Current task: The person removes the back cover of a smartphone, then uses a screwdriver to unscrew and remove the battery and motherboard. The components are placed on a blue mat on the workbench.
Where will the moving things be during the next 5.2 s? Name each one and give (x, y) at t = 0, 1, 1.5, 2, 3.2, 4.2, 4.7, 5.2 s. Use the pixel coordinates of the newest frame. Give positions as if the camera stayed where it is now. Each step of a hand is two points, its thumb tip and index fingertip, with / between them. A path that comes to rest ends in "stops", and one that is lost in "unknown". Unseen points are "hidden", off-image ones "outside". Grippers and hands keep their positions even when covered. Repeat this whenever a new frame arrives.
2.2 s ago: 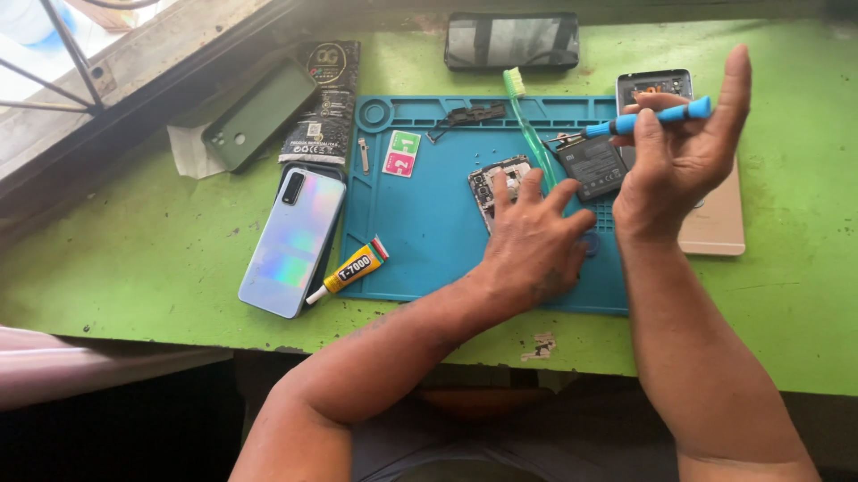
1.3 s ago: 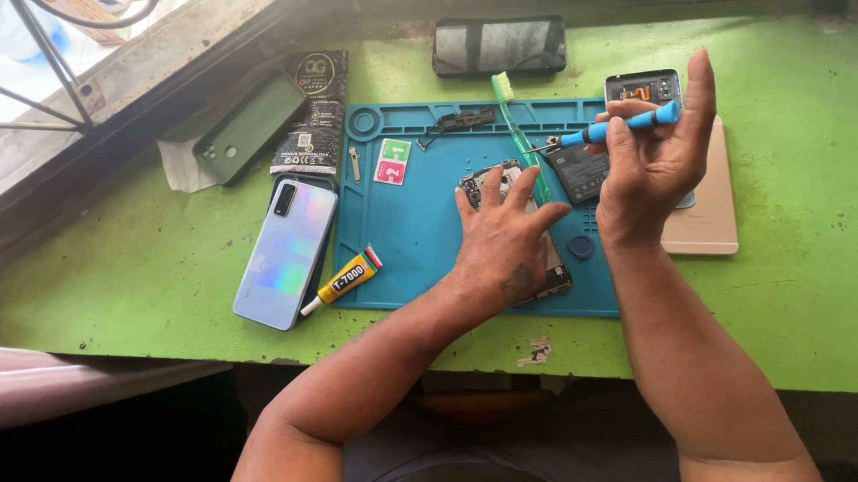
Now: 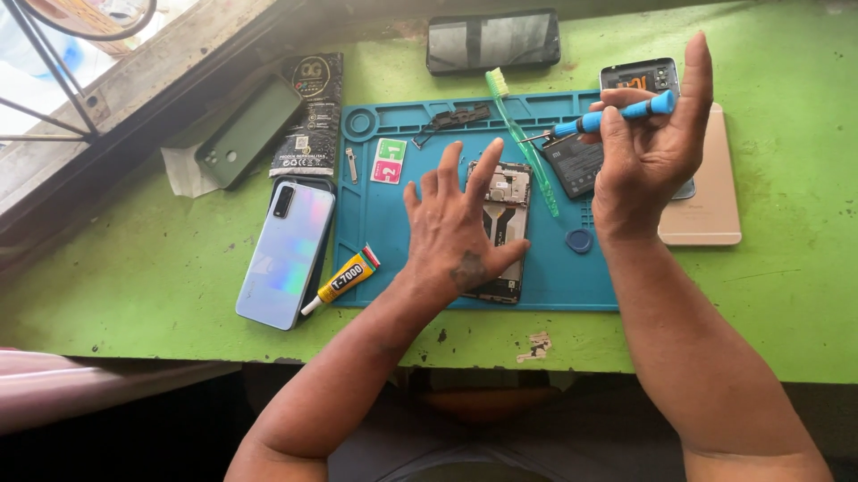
blue precision screwdriver: (598, 120) (586, 136) (569, 138) (569, 137) (564, 135) (547, 135) (539, 128) (533, 139)
smartphone motherboard: (500, 187) (524, 200) stops
left hand: (524, 247)/(498, 143) (512, 264)/(517, 142) (531, 229)/(510, 192) (534, 246)/(523, 184) stops
right hand: (612, 111)/(699, 46) (591, 119)/(636, 69) (578, 120)/(621, 70) (577, 122)/(620, 68) (573, 117)/(613, 66) (550, 113)/(575, 65) (536, 126)/(545, 69) (535, 121)/(531, 90)

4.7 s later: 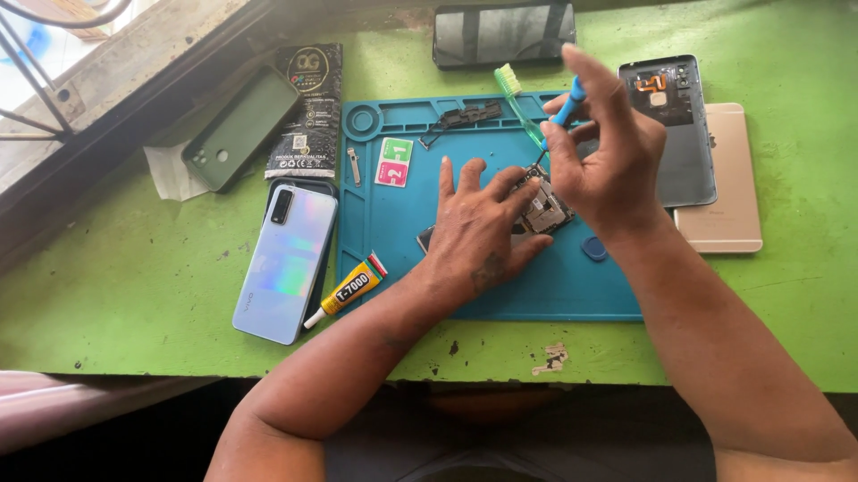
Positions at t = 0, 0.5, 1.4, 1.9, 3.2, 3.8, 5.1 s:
right hand: (555, 118)/(572, 56) (555, 113)/(555, 79) (564, 110)/(561, 65) (580, 110)/(570, 74) (568, 111)/(581, 55) (564, 113)/(568, 68) (568, 116)/(593, 44)

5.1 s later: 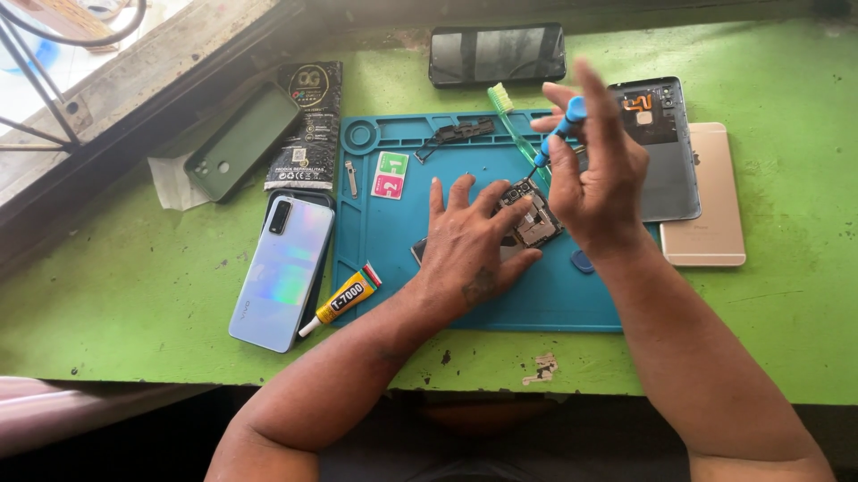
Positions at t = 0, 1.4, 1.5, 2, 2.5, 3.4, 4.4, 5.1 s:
left hand: (538, 257)/(531, 203) (536, 255)/(530, 203) (536, 255)/(530, 204) (536, 255)/(530, 203) (536, 252)/(530, 204) (540, 243)/(519, 153) (541, 256)/(514, 146) (539, 251)/(517, 146)
right hand: (560, 135)/(583, 67) (553, 133)/(555, 101) (564, 134)/(588, 72) (544, 139)/(551, 100) (560, 132)/(579, 79) (555, 140)/(560, 96) (563, 142)/(587, 74) (568, 141)/(592, 75)

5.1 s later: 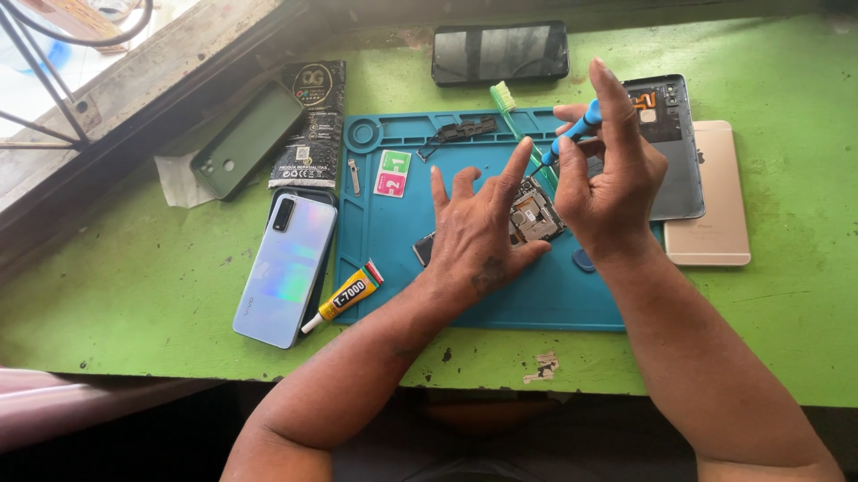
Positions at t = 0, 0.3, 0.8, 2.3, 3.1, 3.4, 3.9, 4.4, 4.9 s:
blue precision screwdriver: (566, 141) (573, 137) (577, 128) (574, 133) (578, 133) (579, 132) (593, 135) stops
left hand: (545, 249)/(523, 143) (548, 249)/(519, 139) (508, 183)/(495, 159) (504, 170)/(496, 154) (498, 166)/(494, 160) (495, 167)/(491, 166) (491, 172)/(483, 171) (490, 174)/(481, 172) (473, 160)/(474, 154)
right hand: (574, 138)/(599, 71) (584, 132)/(633, 66) (590, 123)/(668, 50) (591, 127)/(662, 57) (592, 130)/(665, 58) (596, 128)/(669, 56) (606, 123)/(687, 51) stops

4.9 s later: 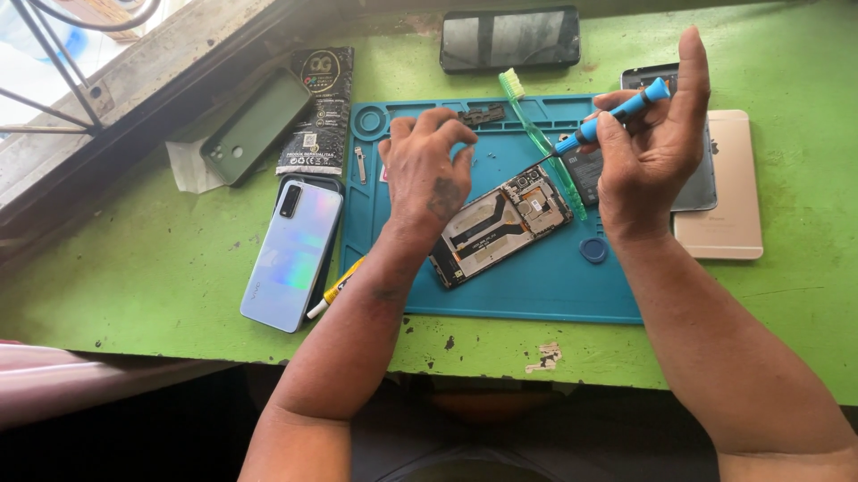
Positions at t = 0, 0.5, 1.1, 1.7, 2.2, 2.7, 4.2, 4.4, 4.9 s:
blue precision screwdriver: (597, 127) (597, 127) (598, 127) (598, 126) (598, 127) (597, 126) (598, 126) (598, 125) (570, 146)
left hand: (471, 150)/(472, 144) (472, 154)/(481, 139) (489, 153)/(492, 153) (487, 155)/(488, 158) (468, 157)/(471, 155) (493, 161)/(480, 151) (445, 149)/(469, 159) (455, 144)/(472, 150) (518, 202)/(493, 128)
right hand: (607, 116)/(693, 40) (606, 115)/(692, 39) (609, 112)/(696, 39) (609, 111)/(696, 38) (609, 111)/(695, 39) (607, 111)/(696, 35) (607, 111)/(695, 38) (605, 114)/(695, 38) (576, 138)/(641, 66)

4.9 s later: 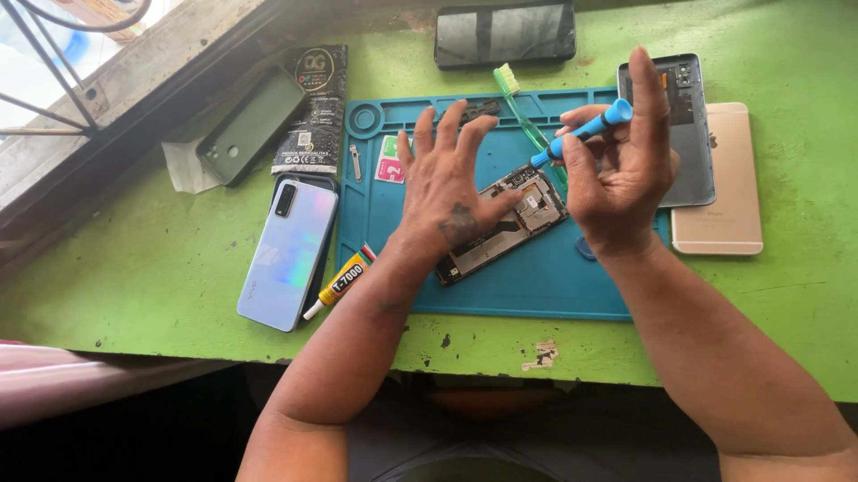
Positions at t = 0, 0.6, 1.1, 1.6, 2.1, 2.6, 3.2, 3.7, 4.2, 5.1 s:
blue precision screwdriver: (571, 141) (563, 143) (574, 137) (576, 135) (579, 132) (588, 127) (594, 125) (612, 112) (614, 112) (629, 106)
left hand: (520, 198)/(494, 124) (524, 201)/(494, 133) (537, 232)/(502, 174) (543, 237)/(504, 183) (540, 235)/(506, 181) (541, 236)/(505, 179) (540, 236)/(510, 176) (539, 237)/(513, 172) (536, 229)/(517, 172) (521, 187)/(514, 169)
right hand: (577, 132)/(643, 58) (566, 134)/(628, 65) (583, 129)/(646, 53) (584, 127)/(651, 50) (588, 123)/(659, 45) (597, 117)/(675, 39) (602, 113)/(685, 36) (624, 102)/(728, 23) (625, 103)/(729, 25) (649, 97)/(752, 18)

